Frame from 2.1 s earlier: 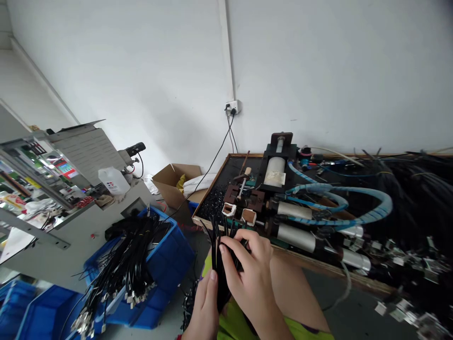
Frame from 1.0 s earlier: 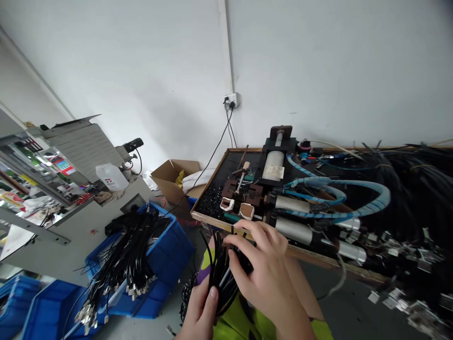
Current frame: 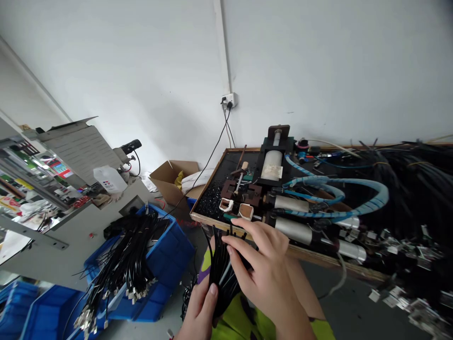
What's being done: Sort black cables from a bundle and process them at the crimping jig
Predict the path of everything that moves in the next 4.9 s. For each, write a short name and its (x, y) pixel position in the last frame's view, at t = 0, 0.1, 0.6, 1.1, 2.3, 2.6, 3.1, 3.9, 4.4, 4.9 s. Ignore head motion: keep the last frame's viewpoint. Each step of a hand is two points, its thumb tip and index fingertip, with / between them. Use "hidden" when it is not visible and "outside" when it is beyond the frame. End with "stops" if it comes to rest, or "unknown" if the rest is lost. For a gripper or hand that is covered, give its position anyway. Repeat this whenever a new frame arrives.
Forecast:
bundle of black flat cables: (222, 272) (221, 272) (223, 274) (181, 231) (197, 224) (199, 223) (199, 224) (200, 228) stops
left hand: (210, 283)/(213, 272) (212, 284)/(214, 273) (224, 300)/(218, 273) (192, 236)/(187, 252) (211, 223)/(216, 238) (214, 222)/(218, 239) (212, 222)/(216, 240) (213, 230)/(214, 246) (219, 231)/(217, 243) (213, 228)/(216, 237)
right hand: (236, 241)/(223, 240) (233, 243)/(223, 244) (240, 239)/(233, 239) (210, 235)/(204, 232) (230, 218)/(225, 225) (231, 218)/(226, 225) (229, 216)/(223, 226) (211, 229)/(210, 237) (220, 226)/(217, 235) (231, 218)/(225, 226)

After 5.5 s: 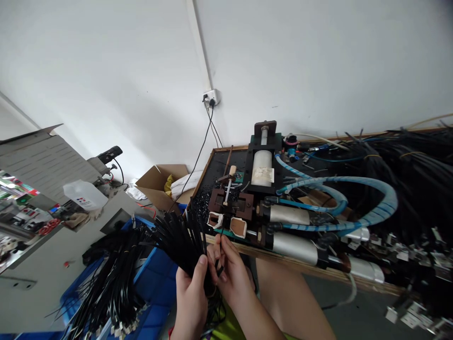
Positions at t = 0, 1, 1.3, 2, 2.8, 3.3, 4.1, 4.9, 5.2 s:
bundle of black flat cables: (187, 254) (175, 268) (179, 260) (187, 257) (189, 258) (176, 269) (188, 262) (194, 262) (195, 262)
left hand: (204, 253)/(206, 260) (194, 265)/(200, 279) (196, 259)/(191, 255) (205, 256)/(209, 271) (207, 255)/(209, 263) (198, 264)/(204, 290) (208, 263)/(203, 257) (215, 260)/(217, 282) (216, 260)/(217, 281)
right hand: (220, 235)/(213, 241) (197, 259)/(190, 258) (211, 251)/(202, 255) (224, 236)/(220, 252) (222, 236)/(217, 249) (206, 250)/(208, 260) (214, 247)/(209, 259) (229, 239)/(232, 255) (230, 238)/(231, 253)

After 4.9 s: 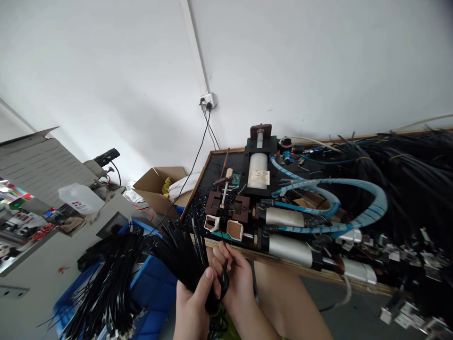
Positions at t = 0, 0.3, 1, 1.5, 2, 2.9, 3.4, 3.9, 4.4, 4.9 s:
bundle of black flat cables: (190, 266) (192, 266) (175, 278) (173, 273) (180, 259) (198, 268) (205, 263) (191, 263) (167, 280) (168, 268)
left hand: (211, 264)/(213, 286) (212, 263)/(214, 285) (198, 276)/(203, 310) (195, 272)/(190, 268) (196, 256)/(197, 264) (222, 263)/(218, 264) (224, 261)/(219, 259) (212, 259)/(213, 260) (189, 279)/(195, 284) (187, 261)/(190, 274)
right hand: (226, 242)/(229, 259) (226, 241)/(227, 256) (205, 254)/(208, 265) (198, 276)/(191, 283) (214, 252)/(212, 259) (222, 253)/(225, 267) (222, 250)/(227, 262) unknown

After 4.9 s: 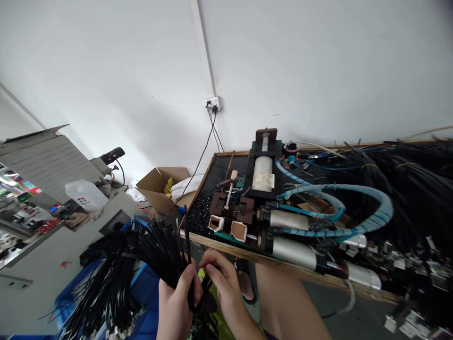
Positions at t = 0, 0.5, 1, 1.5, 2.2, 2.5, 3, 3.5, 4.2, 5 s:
bundle of black flat cables: (173, 264) (189, 264) (178, 267) (177, 266) (180, 268) (180, 267) (163, 278) (161, 266) (194, 248) (202, 247)
left hand: (192, 259)/(194, 272) (209, 262)/(203, 259) (197, 264)/(196, 270) (198, 264)/(200, 269) (199, 263)/(203, 268) (199, 263)/(203, 268) (186, 274)/(189, 286) (184, 261)/(181, 267) (207, 247)/(203, 246) (216, 245)/(216, 250)
right hand: (205, 262)/(199, 269) (214, 256)/(208, 263) (215, 250)/(210, 251) (216, 252)/(212, 250) (215, 248)/(213, 260) (215, 246)/(212, 263) (205, 258)/(208, 269) (193, 273)/(187, 278) (223, 253)/(220, 259) (228, 246)/(230, 262)

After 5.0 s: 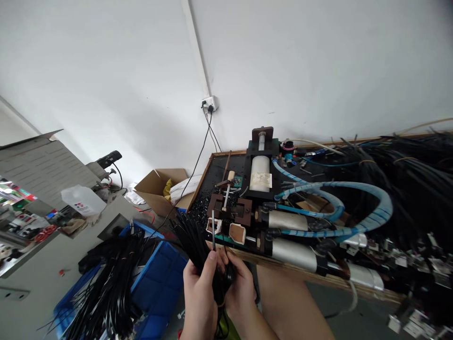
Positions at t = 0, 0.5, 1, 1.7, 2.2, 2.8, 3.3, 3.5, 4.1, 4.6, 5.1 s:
bundle of black flat cables: (200, 251) (201, 251) (201, 249) (170, 278) (178, 268) (187, 260) (186, 263) (187, 261) (170, 275) (166, 268) (181, 254)
left hand: (214, 249)/(214, 254) (216, 250)/(215, 255) (216, 249)/(215, 252) (189, 277)/(194, 281) (195, 268)/(189, 258) (202, 260)/(204, 266) (204, 261)/(209, 270) (205, 260)/(211, 277) (191, 271)/(194, 263) (184, 268)/(188, 271) (194, 253)/(197, 251)

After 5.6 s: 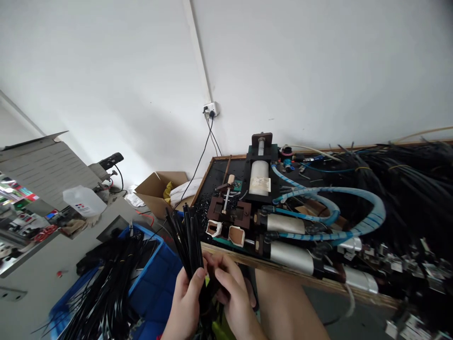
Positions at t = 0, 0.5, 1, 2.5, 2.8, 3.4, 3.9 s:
bundle of black flat cables: (193, 257) (198, 264) (188, 259) (194, 259) (193, 260) (174, 276) (183, 263)
left hand: (200, 265)/(205, 265) (211, 276)/(210, 268) (204, 260)/(203, 261) (208, 258)/(212, 277) (206, 261)/(212, 281) (192, 277)/(198, 295) (195, 269)/(196, 261)
right hand: (211, 269)/(210, 272) (209, 263)/(207, 273) (217, 254)/(211, 259) (216, 242)/(213, 252) (215, 245)/(212, 256) (211, 276)/(201, 275) (207, 269)/(199, 268)

